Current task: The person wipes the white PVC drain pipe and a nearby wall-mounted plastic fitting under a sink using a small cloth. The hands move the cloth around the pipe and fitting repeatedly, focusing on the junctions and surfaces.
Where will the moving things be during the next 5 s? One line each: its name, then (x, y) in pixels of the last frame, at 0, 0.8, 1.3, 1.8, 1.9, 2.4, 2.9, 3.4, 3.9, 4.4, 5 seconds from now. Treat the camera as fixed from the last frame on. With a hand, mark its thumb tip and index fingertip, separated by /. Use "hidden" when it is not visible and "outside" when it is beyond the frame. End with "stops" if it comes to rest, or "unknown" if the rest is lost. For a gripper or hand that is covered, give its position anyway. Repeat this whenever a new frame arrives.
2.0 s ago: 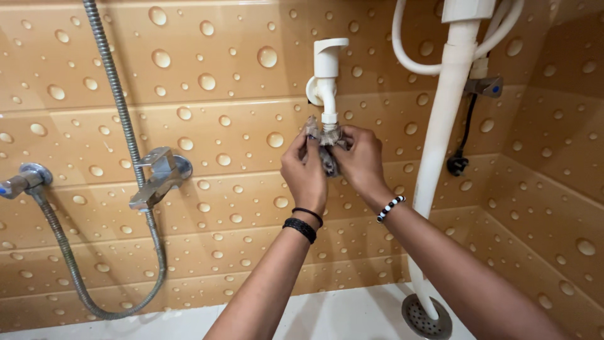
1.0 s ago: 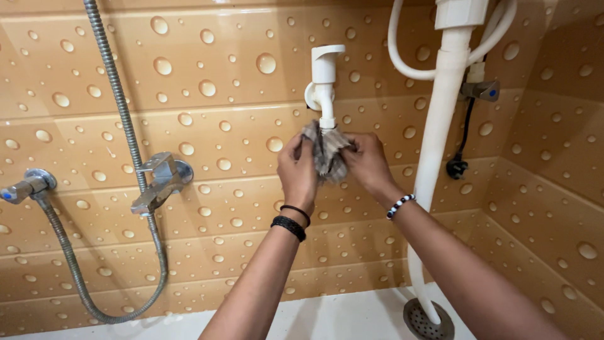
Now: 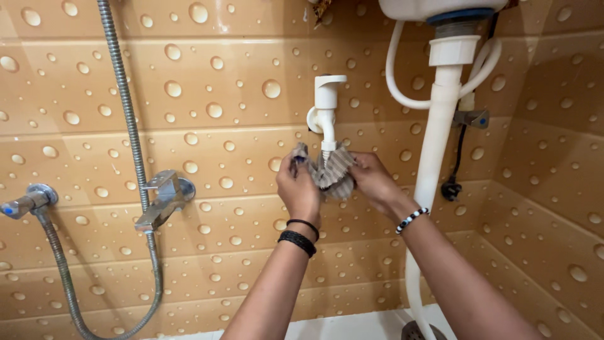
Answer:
small grey striped cloth: (332, 173) (341, 175) (329, 144) (334, 151) (332, 129) (333, 163) (335, 117) (335, 123) (334, 124) (328, 137) (334, 193)
left hand: (301, 159)/(302, 149) (317, 164)/(316, 160) (322, 173)/(323, 173) (318, 161)/(302, 129) (324, 151)/(313, 121) (321, 163)/(315, 144) (328, 145)/(324, 120) (312, 126)/(307, 95) (316, 148)/(322, 138) (315, 138)/(314, 124) (324, 187)/(324, 187)
right hand: (343, 160)/(330, 163) (354, 162)/(351, 150) (331, 166)/(326, 158) (341, 140)/(341, 115) (327, 136)/(336, 103) (340, 151)/(340, 145) (332, 140)/(327, 118) (346, 107)/(348, 86) (332, 143)/(322, 115) (338, 135)/(335, 113) (337, 188)/(337, 170)

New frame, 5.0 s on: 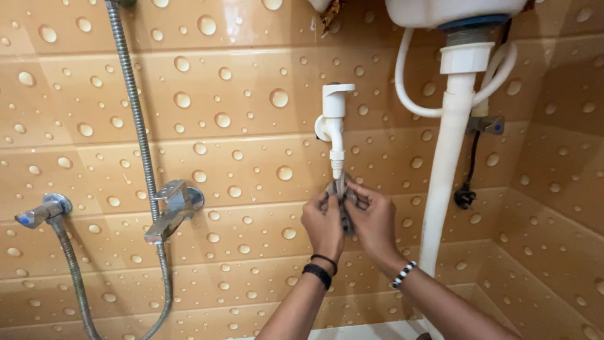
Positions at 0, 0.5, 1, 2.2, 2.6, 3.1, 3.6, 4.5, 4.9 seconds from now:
small grey striped cloth: (342, 201) (341, 156) (326, 188) (336, 178) (339, 182) (343, 183) (347, 159) (341, 179) (335, 140)
left hand: (332, 195)/(332, 194) (328, 170)/(332, 155) (301, 175)/(310, 172) (326, 185)/(324, 155) (330, 190)/(328, 164) (331, 173)/(328, 146) (326, 146)/(323, 120) (325, 165)/(330, 150) (336, 156)/(336, 157)
right hand: (345, 197)/(345, 178) (339, 177)/(338, 151) (348, 187)/(347, 165) (344, 179)/(346, 154) (347, 188)/(345, 165) (352, 176)/(344, 166) (360, 152)/(360, 126) (355, 161)/(345, 149) (352, 159)/(350, 158)

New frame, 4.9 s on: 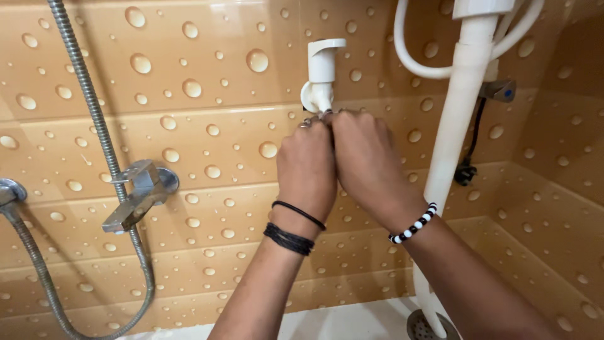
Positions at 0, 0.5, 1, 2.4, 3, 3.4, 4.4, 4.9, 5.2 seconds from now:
small grey striped cloth: (318, 119) (323, 159) (329, 144) (323, 134) (319, 85) (321, 106) (314, 55) (310, 65) (309, 59)
left hand: (320, 138)/(321, 139) (307, 149)/(314, 135) (305, 141)/(309, 130) (301, 124)/(302, 113) (301, 55)/(310, 34) (298, 73)/(302, 60) (299, 33)/(304, 48) (301, 75)/(305, 82) (297, 33)/(302, 38)
right hand: (338, 141)/(336, 140) (340, 159)/(325, 137) (349, 116)/(338, 99) (341, 120)/(329, 98) (326, 86)/(333, 52) (335, 103)/(333, 88) (325, 30)/(320, 36) (324, 34)/(315, 22) (317, 25)/(328, 47)

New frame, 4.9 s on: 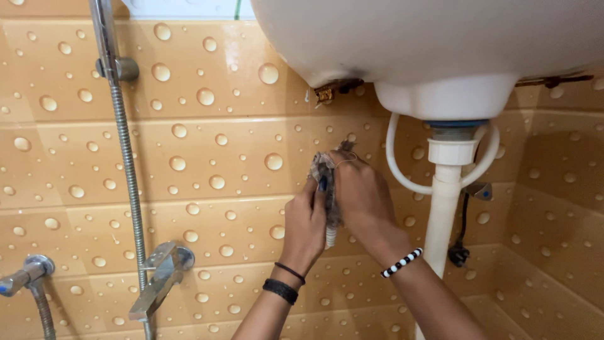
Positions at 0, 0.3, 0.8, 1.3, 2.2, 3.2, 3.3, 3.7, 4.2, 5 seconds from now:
small grey striped cloth: (327, 181) (325, 172) (333, 191) (330, 164) (329, 168) (335, 218) (334, 209) (328, 206) (338, 253) (335, 222)
left hand: (320, 188)/(322, 189) (317, 154)/(319, 154) (321, 193)/(323, 190) (313, 152)/(316, 145) (313, 158)/(317, 149) (329, 229)/(332, 207) (330, 221)/(333, 202) (323, 216)/(327, 203) (315, 235)/(319, 239) (330, 229)/(335, 229)
right hand: (341, 165)/(333, 153) (333, 150)/(340, 162) (345, 174)/(341, 161) (337, 144)/(341, 153) (336, 143)/(338, 151) (346, 226)/(336, 205) (343, 218)/(336, 197) (340, 212)/(338, 188) (356, 233)/(353, 216) (346, 230)/(344, 205)

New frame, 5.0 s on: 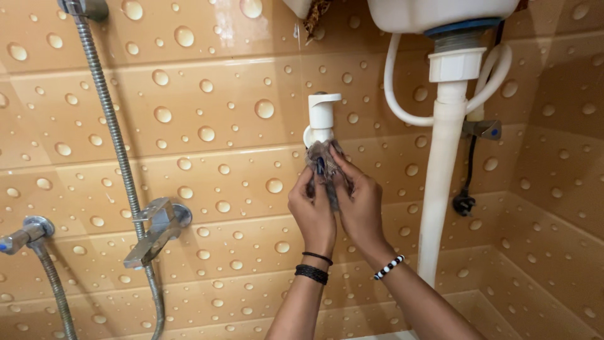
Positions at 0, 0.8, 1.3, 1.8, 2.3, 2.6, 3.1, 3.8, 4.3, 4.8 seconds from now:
small grey striped cloth: (323, 165) (324, 164) (325, 199) (325, 156) (331, 206) (325, 198) (321, 190) (318, 186) (333, 132) (330, 150)
left hand: (318, 174)/(324, 173) (302, 169)/(303, 160) (321, 216)/(324, 214) (314, 164)/(319, 155) (319, 212)/(317, 196) (312, 197)/(312, 178) (305, 190)/(295, 168) (288, 183)/(278, 172) (309, 143)/(311, 126) (307, 192)/(314, 167)
right hand: (335, 173)/(332, 146) (339, 169)/(338, 142) (332, 217)/(333, 194) (333, 154)/(330, 132) (343, 202)/(342, 187) (337, 188)/(331, 175) (339, 166)/(339, 164) (344, 152)/(348, 138) (326, 149)/(325, 132) (322, 169)/(319, 155)

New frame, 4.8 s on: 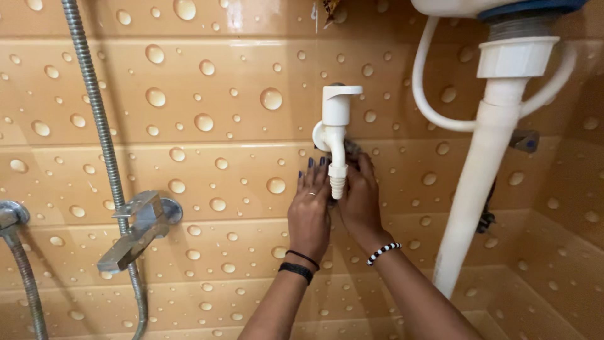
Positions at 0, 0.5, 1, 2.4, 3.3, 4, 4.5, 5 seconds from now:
small grey striped cloth: (350, 153) (332, 147) (325, 178) (334, 157) (319, 174) (319, 154) (317, 169) (323, 151)
left hand: (319, 198)/(330, 170) (311, 159)/(319, 123) (309, 188)/(319, 152) (315, 166)/(320, 125) (257, 145)/(255, 154) (312, 164)/(321, 140) (308, 180)/(317, 150) (311, 167)/(316, 130)
right hand: (339, 174)/(337, 158) (356, 146)/(350, 127) (335, 195)/(335, 173) (348, 158)/(345, 129) (370, 155)/(374, 126) (339, 157)/(341, 138) (346, 181)/(342, 163) (343, 156)/(347, 135)

